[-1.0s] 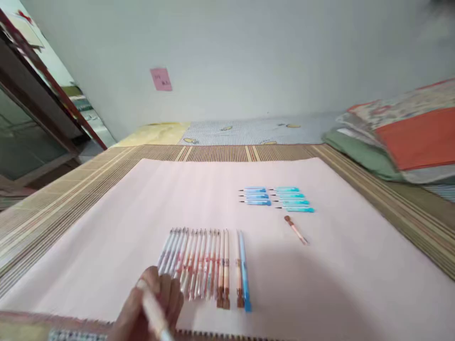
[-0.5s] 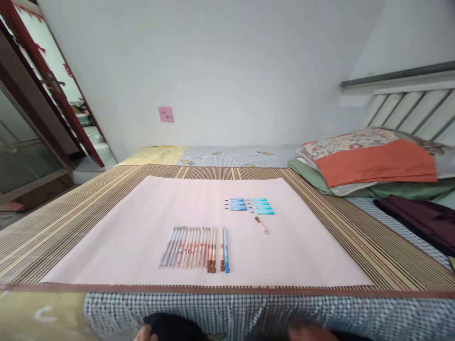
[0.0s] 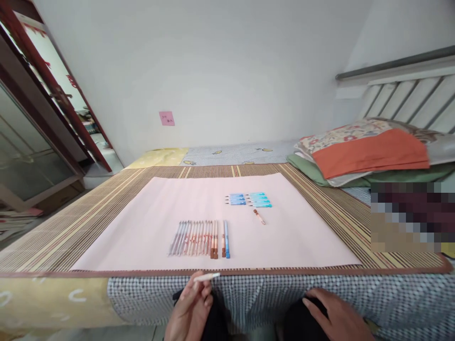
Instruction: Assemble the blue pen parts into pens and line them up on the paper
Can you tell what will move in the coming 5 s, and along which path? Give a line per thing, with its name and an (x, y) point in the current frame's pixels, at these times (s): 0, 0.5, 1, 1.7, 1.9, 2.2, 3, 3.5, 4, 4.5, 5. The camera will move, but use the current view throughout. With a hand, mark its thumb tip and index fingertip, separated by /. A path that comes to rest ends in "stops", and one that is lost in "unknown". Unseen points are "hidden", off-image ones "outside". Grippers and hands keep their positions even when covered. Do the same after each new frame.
cream pen front barrel with refill: (206, 278) (226, 231) (227, 208) (228, 208) (227, 205) (230, 206) (229, 207) (231, 207) (223, 206) stops
peach pen rear barrel with brown top: (259, 217) (259, 217) (259, 217) (258, 216) (258, 216) (265, 205) (249, 203) (253, 202) (227, 214) (220, 222) (220, 223)
left hand: (198, 282)/(200, 276) (221, 238)/(221, 235) (222, 211)/(222, 210) (223, 209)/(223, 208) (221, 206)/(221, 206) (223, 206)/(224, 208) (227, 205)/(227, 210) (224, 204)/(224, 211) (218, 208)/(222, 208) (220, 208)/(224, 210) (220, 205)/(224, 211)
right hand: (306, 301)/(304, 297) (286, 298)/(288, 305) (282, 295)/(283, 302) (262, 214)/(262, 214) (261, 218)/(262, 221) (260, 204)/(262, 206) (249, 202)/(249, 201) (251, 202)/(252, 203) (232, 213)/(233, 213) (238, 217)/(235, 217) (257, 222)/(254, 227)

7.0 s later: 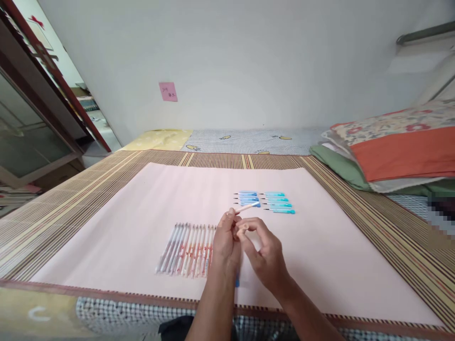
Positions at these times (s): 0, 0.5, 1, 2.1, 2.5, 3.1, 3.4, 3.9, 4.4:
cream pen front barrel with refill: (243, 209) (239, 210) (238, 214) stops
peach pen rear barrel with brown top: (243, 228) (265, 214) (261, 218) (254, 224) (252, 227) (253, 227) (254, 227) (253, 230) (248, 230)
left hand: (234, 208)/(235, 215) (230, 206)/(229, 215) (233, 207)/(231, 221) (237, 215)/(236, 210) stops
right hand: (243, 232)/(240, 231) (265, 216)/(261, 210) (265, 221)/(259, 217) (257, 225)/(253, 227) (253, 227)/(254, 236) (257, 226)/(253, 235) (255, 225)/(252, 237) (253, 224)/(250, 238) (246, 227)/(248, 240)

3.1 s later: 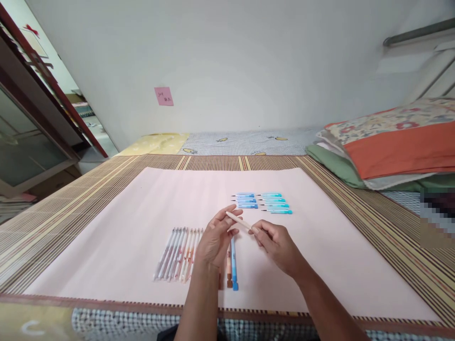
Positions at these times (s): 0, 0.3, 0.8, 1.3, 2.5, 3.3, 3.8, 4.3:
cream pen front barrel with refill: (235, 219) (234, 220) (235, 219) (233, 220) (221, 235) (221, 242) stops
peach pen rear barrel with brown top: (250, 229) (251, 230) (250, 232) (245, 233) (227, 265) (221, 269) stops
left hand: (235, 217)/(235, 210) (239, 220)/(238, 217) (239, 219)/(240, 219) (237, 217)/(232, 223) (223, 218)/(217, 226) (210, 211)/(210, 217) stops
right hand: (254, 228)/(251, 238) (252, 228)/(250, 239) (250, 227)/(248, 240) (243, 230)/(245, 243) (236, 275)/(232, 274) (228, 283)/(225, 281) (229, 287)/(227, 288) (236, 292)/(232, 287)

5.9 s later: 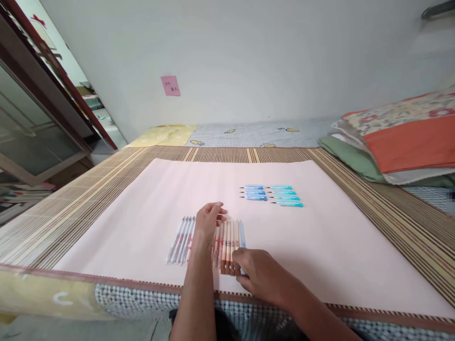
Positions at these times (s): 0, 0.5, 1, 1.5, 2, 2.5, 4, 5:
assembled blue pen: (242, 237) (242, 237) (243, 247) (241, 247) stops
light blue pen front barrel: (254, 196) (254, 196) (254, 196) (254, 196) (254, 196) (254, 196) (254, 196) (254, 206)
left hand: (223, 201)/(223, 205) (224, 203)/(223, 204) (222, 201)/(223, 204) (223, 201)/(223, 204) (223, 201)/(223, 204) (225, 201)/(224, 204) (205, 197)/(205, 206) (213, 197)/(214, 207)
right hand: (244, 278)/(242, 274) (260, 277)/(258, 267) (252, 279)/(251, 272) (247, 280)/(247, 274) (247, 248)/(238, 246) (244, 250)/(236, 241) (263, 201)/(255, 199) (268, 207)/(263, 211)

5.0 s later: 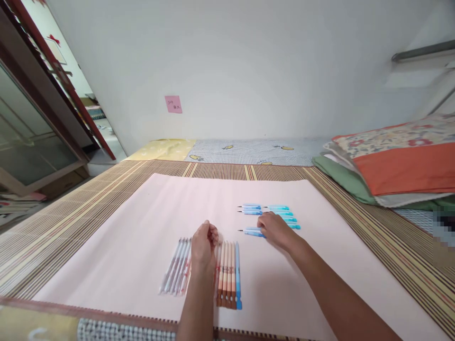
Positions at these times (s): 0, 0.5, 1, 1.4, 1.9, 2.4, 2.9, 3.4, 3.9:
light blue pen front barrel: (252, 228) (240, 231) (227, 225) (231, 221) (232, 223) (236, 224) (236, 226) (221, 221) (223, 221)
white pen refill with dark tip: (251, 231) (252, 232) (252, 233) (255, 218) (261, 218) (258, 221) (252, 225) (228, 218) (236, 217)
blue pen rear barrel: (255, 234) (255, 234) (255, 234) (255, 234) (255, 234) (255, 234) (255, 234) (259, 236) (267, 221)
left hand: (212, 219)/(213, 228) (236, 223)/(235, 228) (222, 219)/(222, 227) (226, 223)/(225, 220) (227, 224)/(226, 220) (231, 224)/(231, 221) (238, 227)/(236, 223) (216, 223)/(218, 223) (216, 222)/(218, 222)
right hand: (266, 228)/(261, 232) (245, 230)/(241, 229) (266, 233)/(264, 236) (264, 222)/(264, 224) (273, 214)/(270, 218) (271, 217)/(267, 221) (263, 220)/(254, 223) (263, 233)/(258, 230) (264, 224)/(263, 225)

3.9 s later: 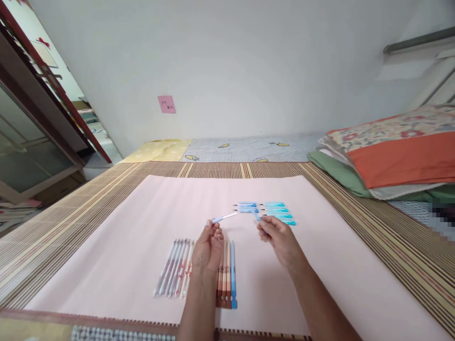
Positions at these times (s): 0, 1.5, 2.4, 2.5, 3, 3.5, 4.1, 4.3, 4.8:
light blue pen front barrel: (216, 221) (225, 224) (229, 226) stops
white pen refill with dark tip: (228, 216) (238, 224) hidden hidden hidden hidden hidden hidden hidden
blue pen rear barrel: (259, 219) (258, 224) (261, 224) (262, 224) stops
left hand: (211, 222)/(212, 222) (224, 221)/(222, 228) (235, 227)/(234, 228) (236, 227)/(234, 228) (235, 226)/(234, 219) (232, 222)/(229, 228) (238, 228)/(234, 221) (240, 229)/(236, 222) (234, 223)/(232, 225)
right hand: (259, 222)/(258, 223) (254, 225)/(254, 222) (252, 224)/(250, 224) (252, 224)/(249, 226) (253, 222)/(251, 228) (249, 226)/(247, 226) (253, 223)/(252, 234) (254, 222)/(256, 234) (251, 225)/(250, 227)

